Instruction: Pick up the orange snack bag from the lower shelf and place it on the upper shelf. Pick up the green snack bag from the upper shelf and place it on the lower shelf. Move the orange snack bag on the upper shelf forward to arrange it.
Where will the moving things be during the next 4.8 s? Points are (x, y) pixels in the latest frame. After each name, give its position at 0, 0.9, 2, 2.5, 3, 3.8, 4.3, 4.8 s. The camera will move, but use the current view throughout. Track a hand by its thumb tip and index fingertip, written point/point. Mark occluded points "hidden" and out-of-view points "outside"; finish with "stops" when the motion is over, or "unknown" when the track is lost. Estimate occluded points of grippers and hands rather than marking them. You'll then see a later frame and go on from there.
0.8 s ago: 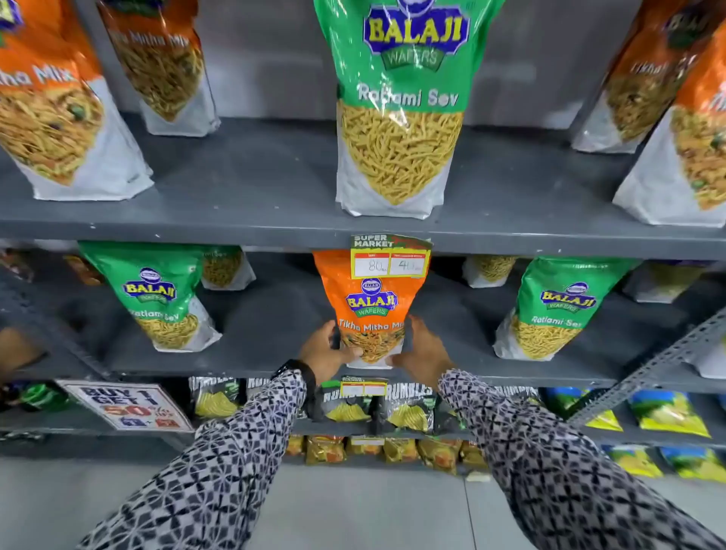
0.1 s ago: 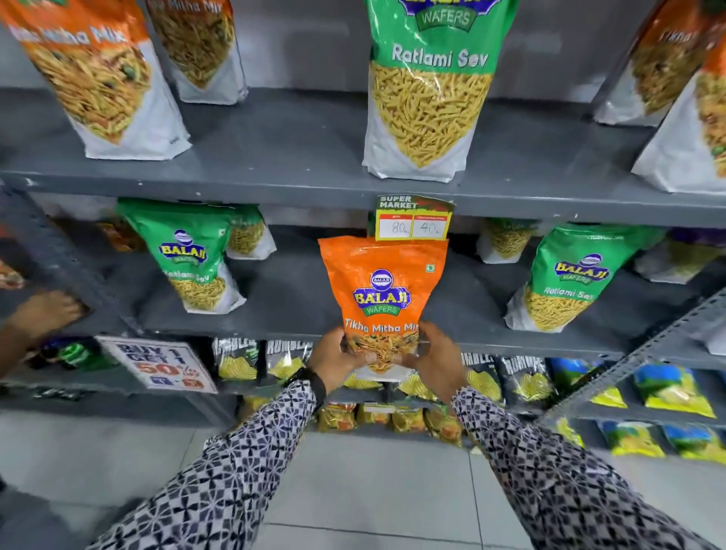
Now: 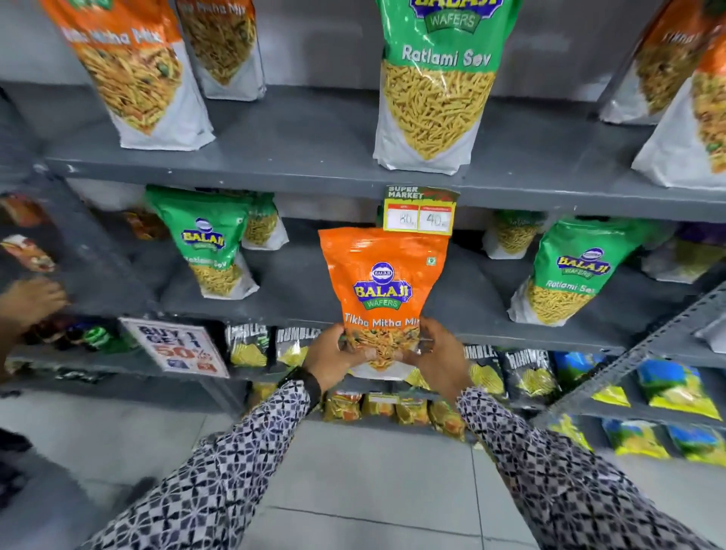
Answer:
orange Balaji Tikha Mitha Mix bag: (382, 298) (272, 33) (273, 54) (273, 54) (273, 54) (273, 54) (273, 54) (282, 41)
green Balaji Ratlami Sev bag: (442, 59) (442, 59) (442, 50) (441, 90) (377, 278) (392, 265) (388, 255) (388, 255)
left hand: (376, 352)/(364, 336) (276, 110)/(260, 99) (416, 121)/(392, 80) (400, 195)/(375, 134) (367, 327)/(350, 296) (377, 304)/(362, 276) (306, 191)/(303, 176) (282, 122)/(253, 83)
right hand: (392, 354)/(407, 325) (307, 115)/(316, 75) (449, 134)/(482, 87) (447, 205)/(489, 153) (387, 332)/(407, 306) (402, 305)/(422, 282) (397, 201)/(403, 176) (308, 132)/(329, 79)

